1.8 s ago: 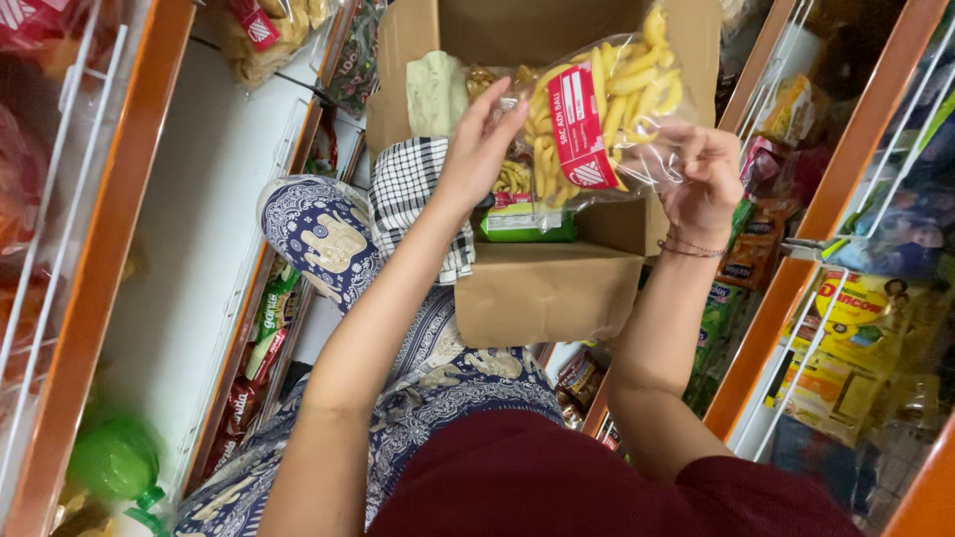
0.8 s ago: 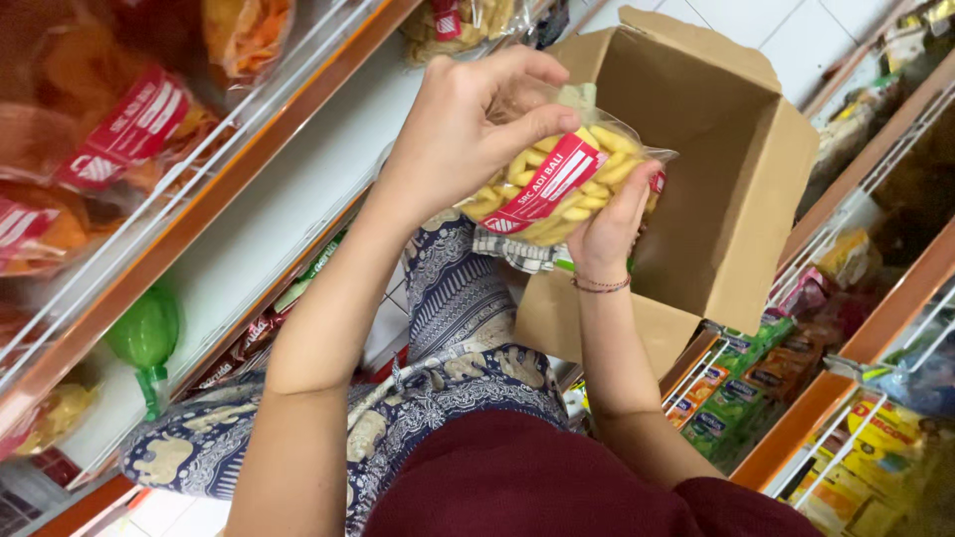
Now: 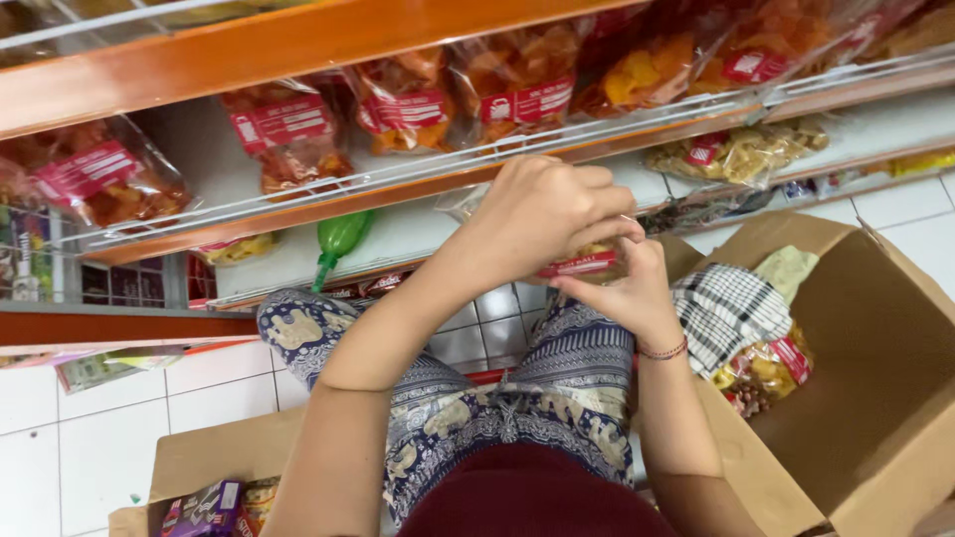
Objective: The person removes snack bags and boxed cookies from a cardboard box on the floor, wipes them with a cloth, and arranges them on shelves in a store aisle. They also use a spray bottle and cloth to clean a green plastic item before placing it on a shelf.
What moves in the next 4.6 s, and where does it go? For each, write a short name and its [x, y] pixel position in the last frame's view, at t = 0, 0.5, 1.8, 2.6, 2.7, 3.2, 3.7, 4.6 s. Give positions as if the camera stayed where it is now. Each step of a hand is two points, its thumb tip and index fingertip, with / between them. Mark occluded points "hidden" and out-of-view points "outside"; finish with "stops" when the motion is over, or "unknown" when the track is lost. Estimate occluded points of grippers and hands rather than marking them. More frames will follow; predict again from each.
bag of yellow stick snacks with red label: [575, 257] [468, 178] outside outside outside outside outside hidden
left hand: [635, 233]/[614, 215] [403, 247]/[289, 114] outside outside outside outside outside [811, 286]/[844, 257]
right hand: [557, 282]/[578, 237] [482, 225]/[504, 168] outside outside outside outside outside [856, 338]/[877, 328]

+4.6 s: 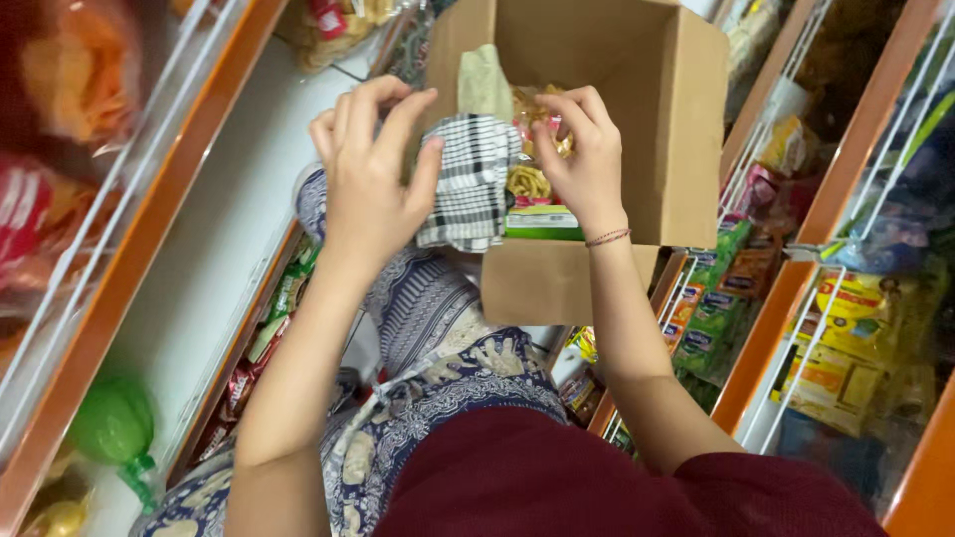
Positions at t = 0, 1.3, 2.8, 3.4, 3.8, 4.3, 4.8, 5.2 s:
bag of yellow chips with red label: [540, 116] [565, 127] [510, 84] [277, 202] [73, 356] outside hidden hidden
left hand: [439, 147]/[429, 98] [564, 118]/[563, 111] [487, 74]/[461, 41] [290, 311]/[186, 230] [122, 486]/[21, 443] outside unknown
right hand: [538, 123]/[541, 102] [554, 146]/[550, 146] [619, 106]/[546, 29] [348, 255]/[330, 188] [205, 378]/[164, 302] outside unknown

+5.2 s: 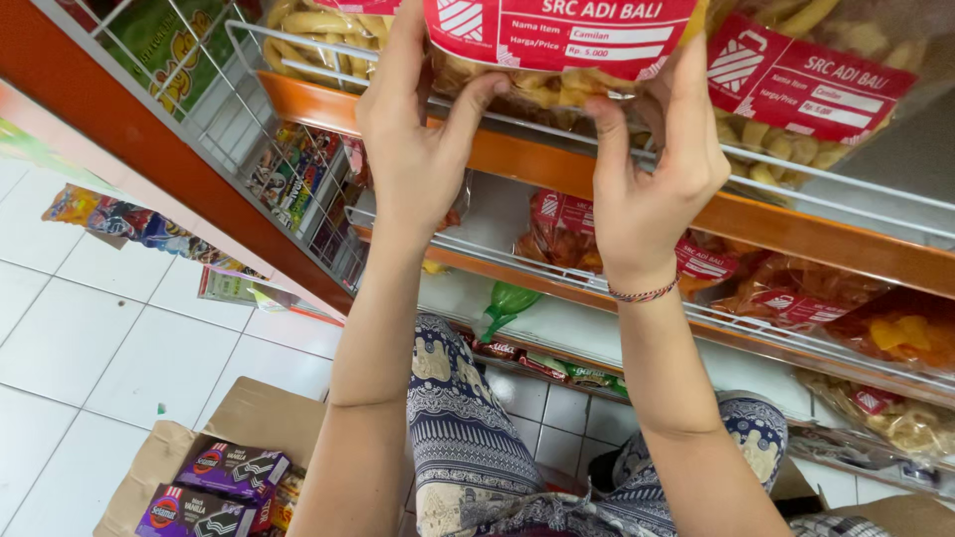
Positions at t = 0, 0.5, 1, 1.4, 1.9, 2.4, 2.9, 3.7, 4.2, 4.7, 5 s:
bag of yellow chips with red label: [560, 33] [574, 10] [556, 18] [549, 13] [556, 0] [554, 11] [635, 230] [810, 332] [816, 306] outside outside
left hand: [497, 77]/outside [503, 62]/outside [467, 76]/outside [464, 62]/outside [458, 47]/outside [467, 64]/[443, 7] [593, 255]/[580, 128] [801, 289]/[782, 275] [793, 239]/[779, 173] [945, 262]/outside outside
right hand: [602, 89]/[697, 14] [625, 90]/[658, 35] [607, 89]/[636, 27] [618, 88]/[632, 16] [571, 71]/[620, 14] [580, 91]/[618, 29] [623, 225]/[803, 168] [928, 312]/[874, 300] [738, 342]/[870, 255] outside outside

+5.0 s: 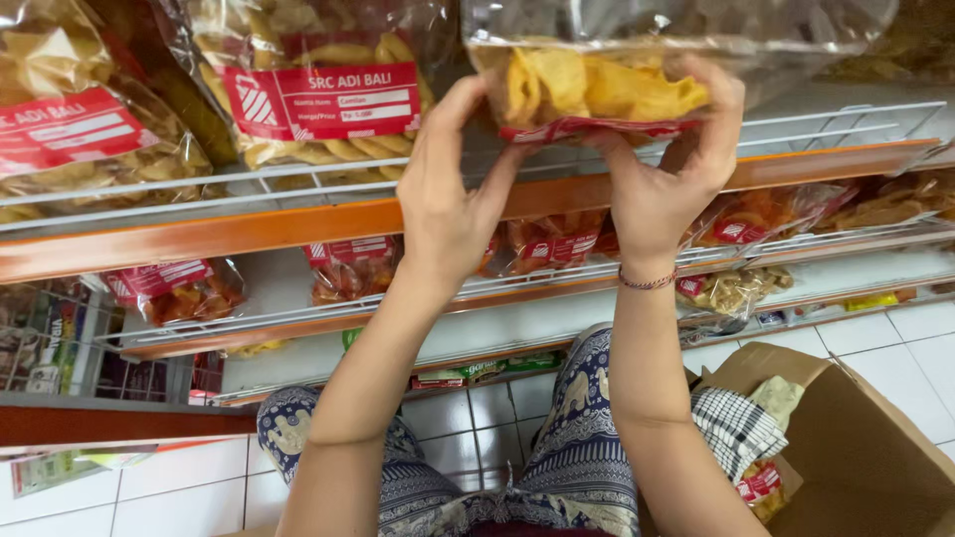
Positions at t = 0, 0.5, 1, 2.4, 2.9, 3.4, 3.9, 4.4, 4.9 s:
bag of yellow chips with red label: [612, 82] [577, 68] [541, 76] hidden hidden hidden hidden hidden hidden
bag of yellow chips with red label: hidden hidden hidden [762, 477] [762, 477] [772, 495] [822, 482] [914, 491] [856, 404]
left hand: [515, 144]/[484, 81] [509, 140]/[470, 88] [497, 153]/[498, 94] [881, 446]/[908, 438] [780, 485]/[789, 479] [765, 481]/[771, 472] [831, 485]/[858, 457] [914, 500]/[921, 434] [864, 405]/[856, 366]
right hand: [595, 123]/[687, 78] [609, 112]/[661, 67] [592, 119]/[646, 71] [921, 509]/[935, 502] [749, 483]/[758, 484] [743, 458]/[764, 448] [823, 458]/[824, 475] outside [851, 448]/[882, 393]

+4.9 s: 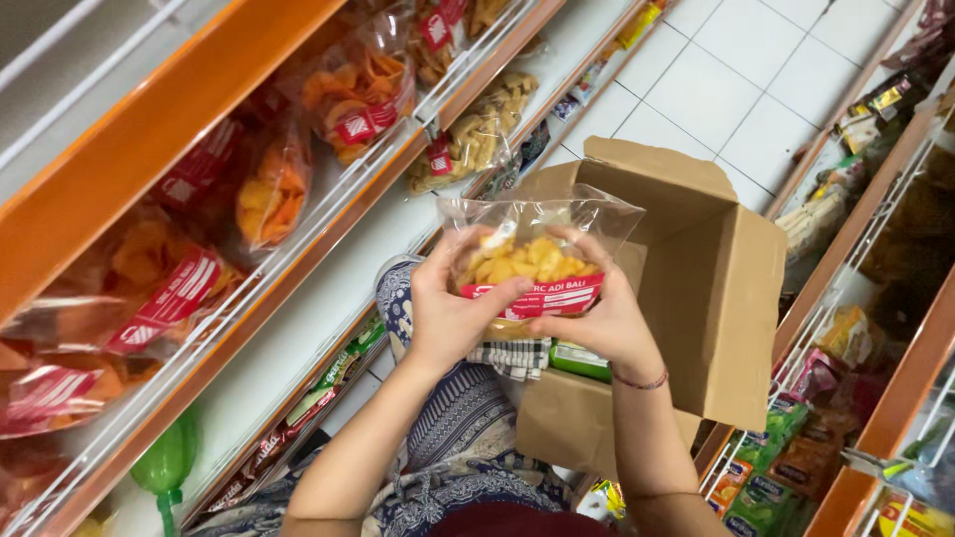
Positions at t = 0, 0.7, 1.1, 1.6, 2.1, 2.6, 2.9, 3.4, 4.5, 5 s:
bag of yellow chips with red label: [533, 268] [303, 370] outside outside outside outside outside outside hidden hidden
left hand: [522, 282]/[498, 242] [191, 412]/[148, 347] outside outside outside outside outside outside [190, 356]/[149, 353] [559, 291]/[563, 260]
right hand: [536, 331]/[552, 236] [339, 398]/[331, 354] [89, 502]/[21, 385] outside outside outside outside outside [313, 306]/[289, 291] [635, 282]/[637, 274]

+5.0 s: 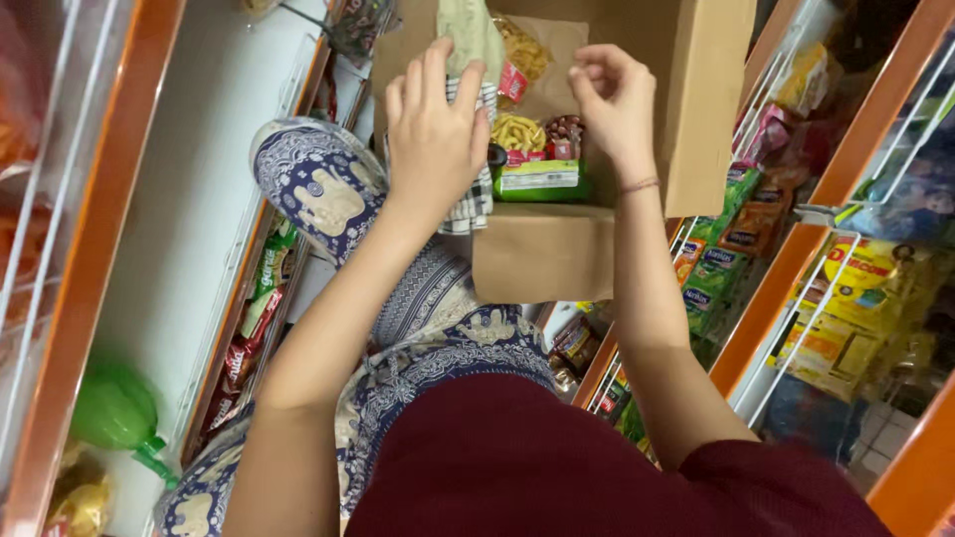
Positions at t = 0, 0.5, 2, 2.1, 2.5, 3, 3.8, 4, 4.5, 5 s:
bag of curved yellow snacks with red label: [518, 139] [518, 139] [590, 16] [536, 55] [463, 199] [419, 241] [362, 148] [335, 182] [376, 152] [412, 187]
pale green cloth: [472, 33] [472, 33] outside outside [356, 60] [353, 162] [255, 212] [219, 212] [367, 304] [305, 13]
left hand: [481, 113]/[476, 65] [502, 91]/[503, 16] [466, 32]/outside [467, 40]/outside [399, 155]/[337, 61] [400, 209]/[321, 129] [274, 242]/[272, 188] [348, 257]/[305, 183] [375, 325]/[387, 295] [348, 118]/[292, 22]
right hand: [576, 72]/[577, 59] [524, 137]/[529, 106] [587, 102]/[597, 34] [604, 143]/[563, 59] [518, 105]/[461, 78] [462, 157]/[410, 116] [559, 80]/outside [485, 85]/[425, 17] [503, 68]/[442, 76] [484, 146]/[432, 81]

